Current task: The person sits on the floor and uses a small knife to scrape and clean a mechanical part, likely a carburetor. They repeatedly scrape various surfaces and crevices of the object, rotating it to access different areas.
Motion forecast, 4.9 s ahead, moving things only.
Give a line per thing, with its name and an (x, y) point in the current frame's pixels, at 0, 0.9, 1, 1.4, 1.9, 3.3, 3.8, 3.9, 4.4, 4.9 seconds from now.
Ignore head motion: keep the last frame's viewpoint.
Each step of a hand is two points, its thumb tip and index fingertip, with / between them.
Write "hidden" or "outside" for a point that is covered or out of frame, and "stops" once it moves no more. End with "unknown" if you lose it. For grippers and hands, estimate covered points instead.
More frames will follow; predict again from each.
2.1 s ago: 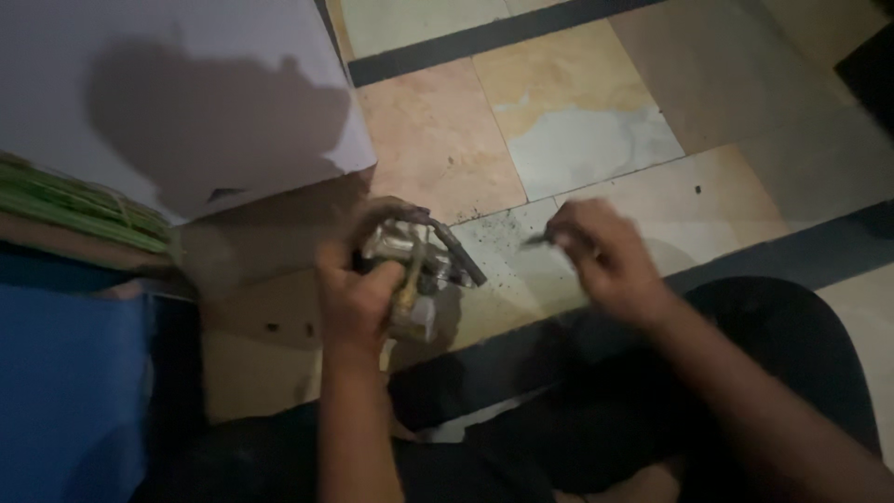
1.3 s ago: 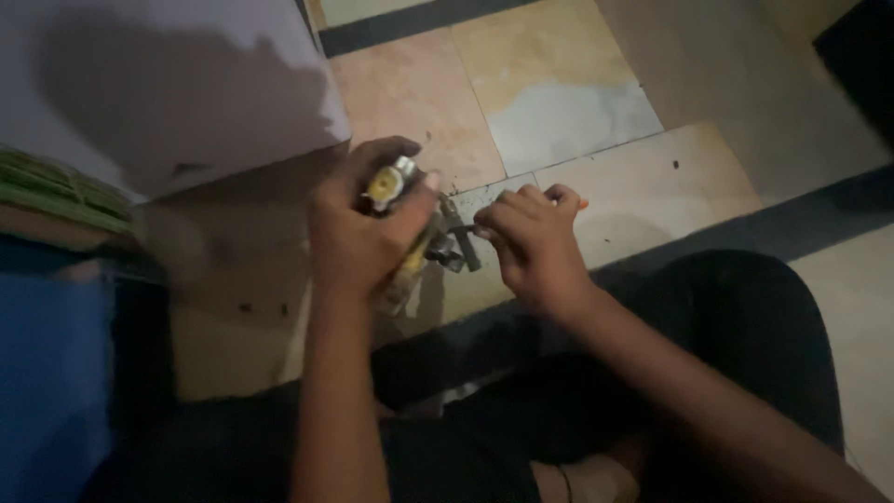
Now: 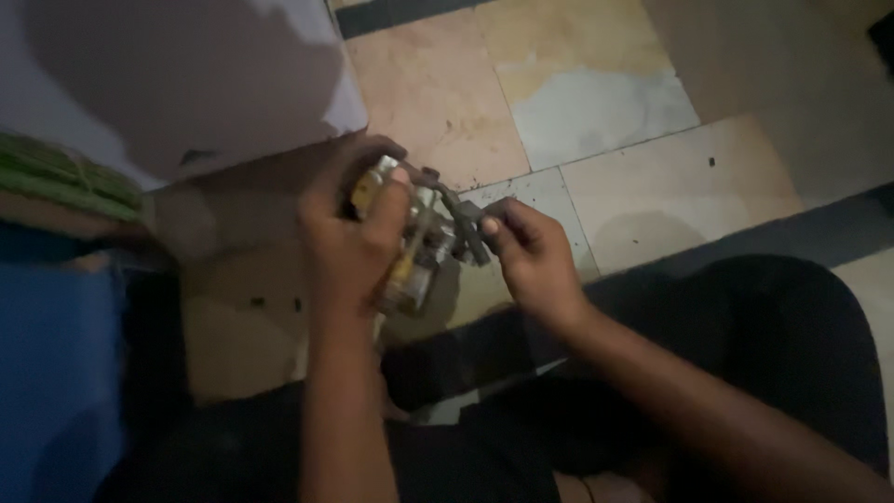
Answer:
metal mechanical part with plastic reservoir: (419, 238) (412, 236) (420, 232) (432, 245) (432, 250) (385, 240) (433, 240) (449, 242) (422, 242) (430, 240)
small knife with orange handle: (479, 224) (483, 251) (483, 254) (485, 267) (490, 274) (599, 205) (497, 264) (502, 264) (505, 250) (507, 237)
left hand: (389, 178)/(391, 155) (375, 182)/(375, 157) (393, 188)/(392, 161) (424, 207)/(432, 180) (424, 211)/(433, 188) (350, 159)/(354, 141) (418, 178)/(422, 156) (432, 189)/(436, 169) (399, 164)/(403, 144) (375, 162)/(336, 148)
right hand: (486, 226)/(483, 238) (503, 251)/(498, 277) (490, 253)/(492, 282) (489, 269)/(484, 263) (494, 294)/(487, 276) (601, 204)/(593, 212) (514, 271)/(508, 260) (513, 271)/(510, 261) (709, 202)/(665, 214) (519, 243)/(518, 270)

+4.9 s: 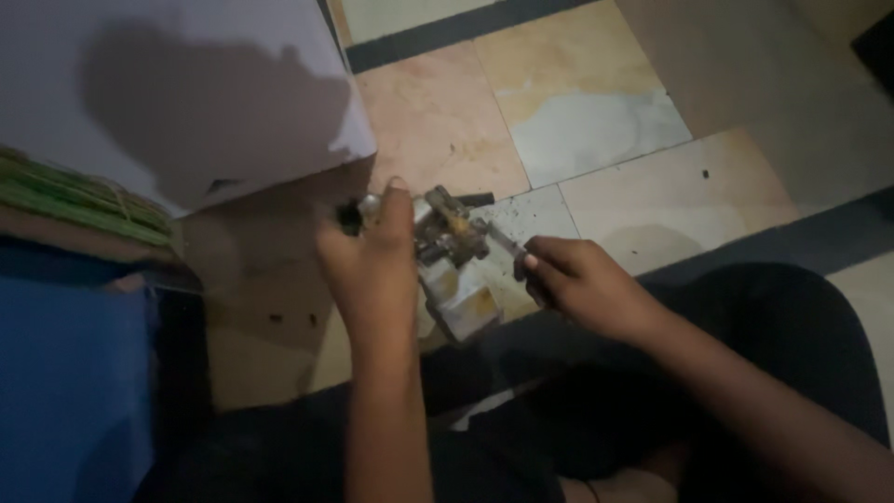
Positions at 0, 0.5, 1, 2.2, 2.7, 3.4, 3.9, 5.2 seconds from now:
metal mechanical part with plastic reservoir: (446, 257) (468, 266) (482, 260) (473, 260) (445, 270) (441, 277) (445, 278) (467, 280)
small knife with orange handle: (517, 253) (510, 257) (507, 225) (598, 176) (575, 179) (581, 176) (600, 163) (492, 236)
left hand: (396, 187)/(360, 175) (412, 199)/(391, 194) (417, 221)/(417, 216) (409, 226)/(413, 234) (367, 224)/(371, 226) (384, 233)/(381, 233) (383, 223)/(383, 227) (401, 226)/(399, 231)
right hand: (529, 259)/(528, 284) (505, 236)/(522, 269) (520, 230)/(506, 252) (598, 172)/(589, 194) (587, 184)/(587, 221) (581, 167)/(606, 233) (615, 167)/(594, 188) (494, 246)/(504, 259)

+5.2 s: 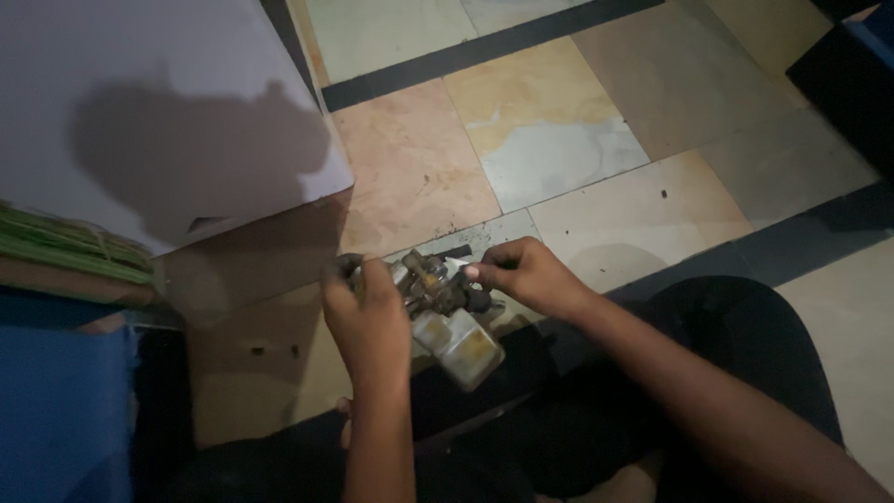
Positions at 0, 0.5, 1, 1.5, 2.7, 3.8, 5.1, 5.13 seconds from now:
metal mechanical part with plastic reservoir: (440, 310) (447, 310) (444, 307) (441, 311) (417, 322) (424, 319) (428, 293) (430, 291)
small knife with orange handle: (464, 267) (469, 273) (473, 267) (476, 260) (509, 237) (460, 283) (485, 246) (478, 249)
right hand: (466, 276)/(477, 288) (476, 268)/(484, 275) (477, 261)/(492, 274) (482, 255)/(495, 274) (512, 231)/(527, 255) (470, 287)/(472, 301) (495, 247)/(497, 267) (492, 249)/(494, 269)

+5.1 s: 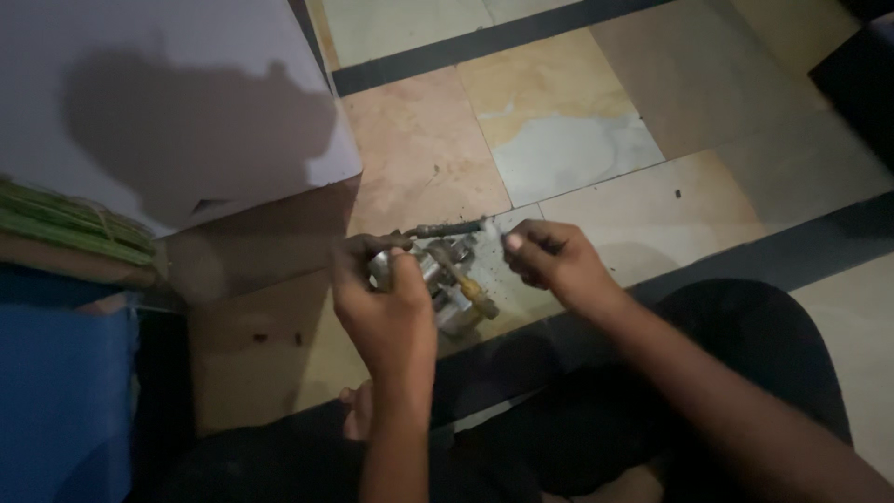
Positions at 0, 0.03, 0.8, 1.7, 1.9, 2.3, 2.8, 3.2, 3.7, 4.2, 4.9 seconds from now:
metal mechanical part with plastic reservoir: (444, 284) (447, 281) (489, 249) (440, 245) (450, 260) (487, 258) (492, 253) (497, 250) (497, 249) (433, 255) (472, 279)
small knife with orange handle: (500, 238) (493, 241) (506, 226) (604, 157) (529, 215) (504, 237) (513, 229) (522, 227) (557, 205) (573, 181) (496, 248)
left hand: (398, 257)/(387, 245) (402, 259)/(391, 245) (470, 266)/(460, 243) (397, 269)/(380, 248) (418, 271)/(396, 245) (465, 276)/(448, 243) (467, 274)/(449, 245) (473, 269)/(455, 244) (457, 268)/(434, 235) (398, 270)/(378, 242) (392, 257)/(383, 247)
right hand: (511, 239)/(511, 260) (508, 241)/(508, 262) (518, 234)/(509, 242) (613, 163)/(607, 187) (541, 221)/(535, 237) (522, 242)/(511, 250) (529, 233)/(514, 224) (536, 230)/(523, 232) (567, 205)/(562, 215) (586, 187)/(579, 214) (508, 255)/(499, 266)

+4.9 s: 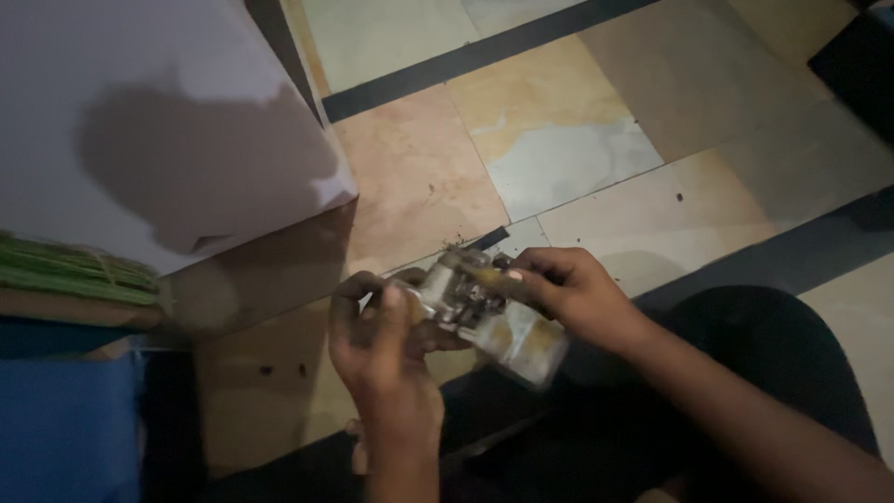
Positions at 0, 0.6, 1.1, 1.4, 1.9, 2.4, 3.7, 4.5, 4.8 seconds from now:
metal mechanical part with plastic reservoir: (478, 310) (482, 321) (479, 326) (483, 323) (487, 319) (487, 319) (473, 314) (477, 325) (475, 329)
small knife with orange handle: (503, 271) (501, 281) (501, 282) (504, 273) (512, 254) (509, 255) (530, 236) (534, 237) (584, 211)
left hand: (395, 293)/(386, 282) (380, 293)/(388, 282) (390, 294)/(397, 289) (395, 296)/(396, 282) (387, 298)/(392, 282) (394, 300)/(396, 287) (371, 301)/(381, 288) (390, 295)/(398, 287) (390, 290)/(398, 288)
right hand: (515, 279)/(507, 289) (508, 284)/(531, 304) (509, 282)/(527, 288) (513, 271)/(529, 280) (521, 252)/(534, 270) (518, 258)/(533, 264) (541, 235)/(548, 261) (540, 242)/(566, 269) (590, 175)/(587, 240)

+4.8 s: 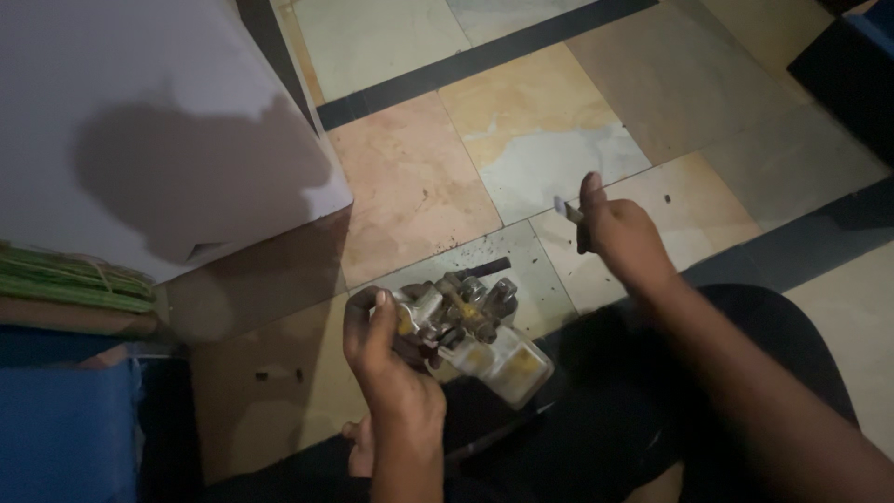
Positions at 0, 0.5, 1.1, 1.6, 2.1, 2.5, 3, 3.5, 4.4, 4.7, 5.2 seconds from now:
metal mechanical part with plastic reservoir: (468, 333) (462, 336) (468, 339) (481, 323) (466, 329) (479, 317) (452, 328) (432, 327) (451, 334) (463, 327) (467, 325)
small knife with orange handle: (573, 214) (556, 232) (491, 287) (514, 279) (544, 258) (573, 238) (569, 266) (520, 266) (497, 277) (502, 271) (511, 261)
left hand: (382, 296)/(391, 294) (391, 298)/(392, 295) (390, 296)/(395, 280) (457, 303)/(412, 264) (421, 272)/(366, 219) (472, 316)/(450, 243) (441, 303)/(387, 236) (414, 300)/(373, 252) (437, 307)/(412, 244) (449, 305)/(427, 251) (454, 314)/(431, 255)
right hand: (577, 179)/(577, 243) (548, 250)/(555, 228) (495, 289)/(488, 269) (523, 285)/(512, 261) (502, 248)/(516, 281) (539, 223)/(549, 259) (548, 228)/(544, 239) (530, 266)/(514, 269) (507, 277)/(514, 308) (514, 267)/(507, 295) (523, 258)/(519, 289)

